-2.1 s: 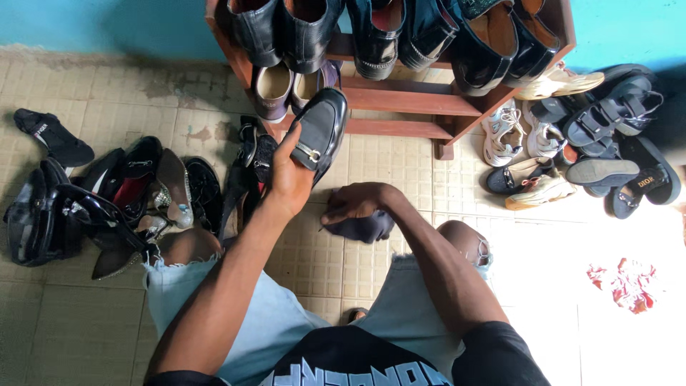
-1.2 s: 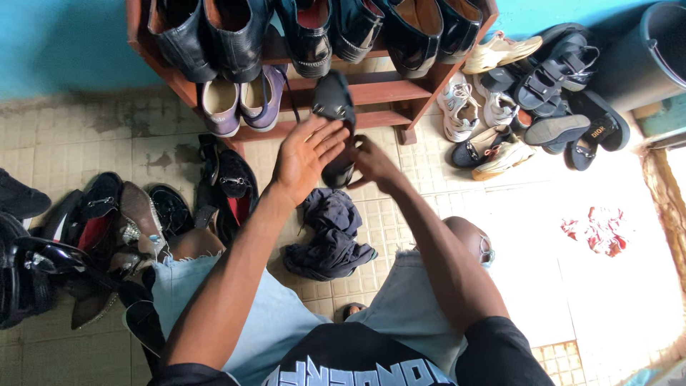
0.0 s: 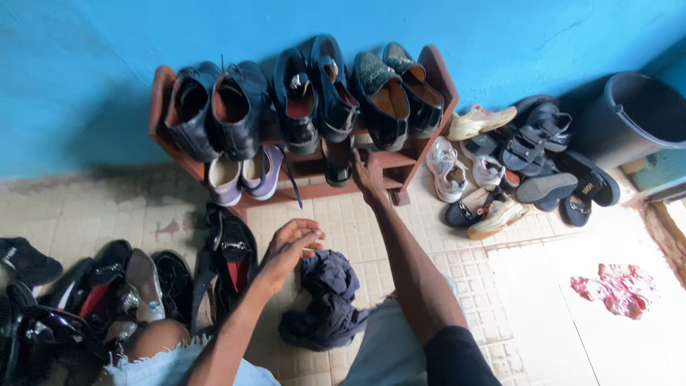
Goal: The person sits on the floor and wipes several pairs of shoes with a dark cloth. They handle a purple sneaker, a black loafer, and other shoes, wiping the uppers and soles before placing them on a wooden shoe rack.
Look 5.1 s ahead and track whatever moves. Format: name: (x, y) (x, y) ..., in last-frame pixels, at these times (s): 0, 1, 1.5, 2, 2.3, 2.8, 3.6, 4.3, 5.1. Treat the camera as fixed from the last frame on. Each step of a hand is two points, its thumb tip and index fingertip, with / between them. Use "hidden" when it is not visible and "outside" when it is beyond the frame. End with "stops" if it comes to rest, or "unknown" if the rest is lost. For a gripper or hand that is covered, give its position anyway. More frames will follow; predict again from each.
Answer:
black leather loafer with metal bit: (338, 161) (301, 174) stops
black loafer with red insole and silver chain: (237, 261) (237, 261) (200, 305) (189, 305) (192, 294) (192, 294) (205, 287) (236, 301) (262, 282)
left hand: (316, 233)/(317, 229) (233, 235)/(235, 231) (219, 324)/(213, 326) (213, 316)/(212, 314) (208, 321)/(203, 319) (206, 316)/(200, 314) (233, 310)/(216, 296) (240, 308)/(236, 313) (224, 320)/(218, 321)
right hand: (354, 153)/(358, 149) (234, 226)/(236, 236) (168, 271)/(178, 276) (176, 286)/(160, 277) (125, 305)/(120, 303) (164, 270)/(165, 263) (165, 259)/(155, 250) (184, 251)/(173, 247) (172, 266)/(172, 263)

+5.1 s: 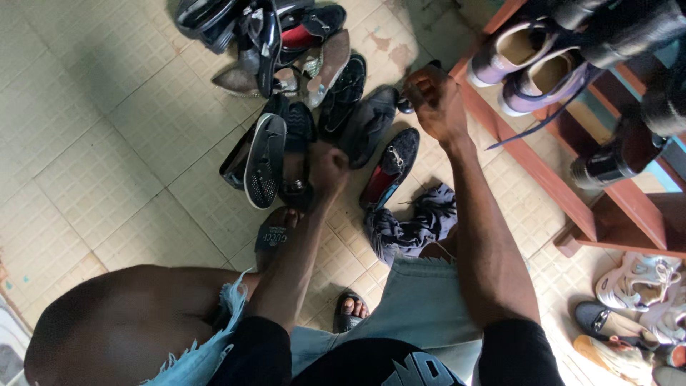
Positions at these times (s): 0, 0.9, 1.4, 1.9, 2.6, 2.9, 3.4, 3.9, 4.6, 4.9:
black studded slip-on with white sole: (265, 160) (287, 159) (288, 163) (280, 162) (268, 175) (264, 179) stops
black flat with wavy pattern: (242, 153) (242, 153) (242, 153) (259, 134) (294, 89) (325, 112) (321, 133) stops
furry black loafer with red insole: (309, 28) (309, 28) (309, 28) (309, 28) (309, 28) (309, 28) (309, 28) outside outside outside
left hand: (345, 159)/(340, 154) (269, 134)/(269, 144) (253, 138)/(259, 138) (249, 134)/(247, 135) (293, 100)/(290, 86) (331, 106)/(331, 111) (332, 44)/(328, 30) (328, 24)/(327, 21) (439, 58)/(434, 60) (465, 86)/(457, 76)
right hand: (410, 86)/(410, 83) (395, 90)/(396, 88) (394, 91)/(394, 87) (399, 96)/(398, 92) (402, 92)/(403, 87) (401, 93)/(401, 87) (414, 87)/(415, 80) (424, 83)/(426, 75) (489, 37)/(502, 21) (517, 54)/(516, 36)

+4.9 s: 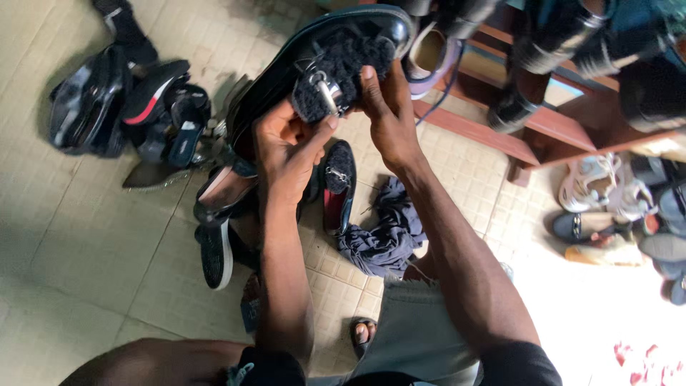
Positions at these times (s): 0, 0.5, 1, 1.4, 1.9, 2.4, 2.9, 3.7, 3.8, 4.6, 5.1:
black leather loafer with metal bit: (518, 99) (518, 99) (544, 124) (534, 118) (521, 111) (536, 118) (529, 141) stops
furry black loafer with red insole: (322, 73) (434, 130) (515, 147) (523, 138) (437, 140) (331, 133) (296, 138) (300, 117) stops
black leather loafer with metal bit: (86, 102) (86, 102) (86, 102) (86, 102) (86, 102) (86, 102) (86, 102) hidden hidden (139, 105) (312, 83)
left hand: (337, 119)/(328, 111) (392, 135)/(377, 148) (465, 163)/(457, 158) (473, 180)/(480, 148) (421, 163)/(415, 157) (346, 139)/(338, 145) (320, 113)/(326, 123) unknown
right hand: (368, 72)/(363, 51) (426, 149)/(429, 140) (501, 160)/(537, 136) (480, 168)/(509, 151) (476, 161)/(508, 149) (491, 145)/(518, 139) (421, 151)/(430, 138) (397, 165)/(401, 154) (393, 167)/(396, 156) (404, 178)/(408, 168) (431, 184)/(434, 173)

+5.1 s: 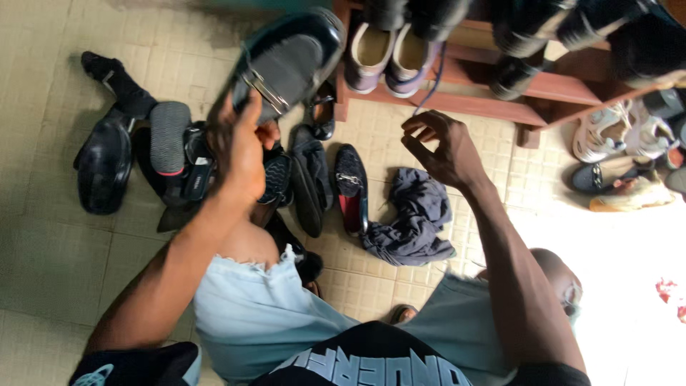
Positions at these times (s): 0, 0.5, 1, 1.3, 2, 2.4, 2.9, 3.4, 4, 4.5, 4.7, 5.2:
dark cloth: (413, 220) (413, 220) (419, 221) (436, 230) outside (628, 235) (563, 223) (648, 222) (608, 237) (619, 229) (577, 240) (592, 221)
black leather loafer with metal bit: (281, 73) (400, 134) (414, 124) (430, 102) (477, 96) (444, 90) (429, 124) (410, 135) (402, 141) (390, 139) (377, 138) (367, 136)
left hand: (255, 94)/(257, 85) (407, 150)/(408, 148) (429, 127)/(434, 116) (423, 108)/(436, 99) (435, 108)/(508, 95) (404, 112)/(483, 100) (423, 127)/(484, 125) (505, 215)/(501, 153) (481, 256)/(498, 165) (473, 250)/(490, 160) (467, 247)/(482, 161) (432, 220)/(448, 183)
right hand: (406, 141)/(407, 128) (437, 162)/(443, 152) (405, 205)/(415, 197) (417, 195)/(426, 188) (645, 177)/(680, 127) (476, 171)/(496, 137) (513, 133)/(541, 105) (541, 147)/(572, 128) (534, 164)/(558, 149) (519, 164)/(542, 141) (493, 172)/(510, 144) (455, 191)/(464, 159)

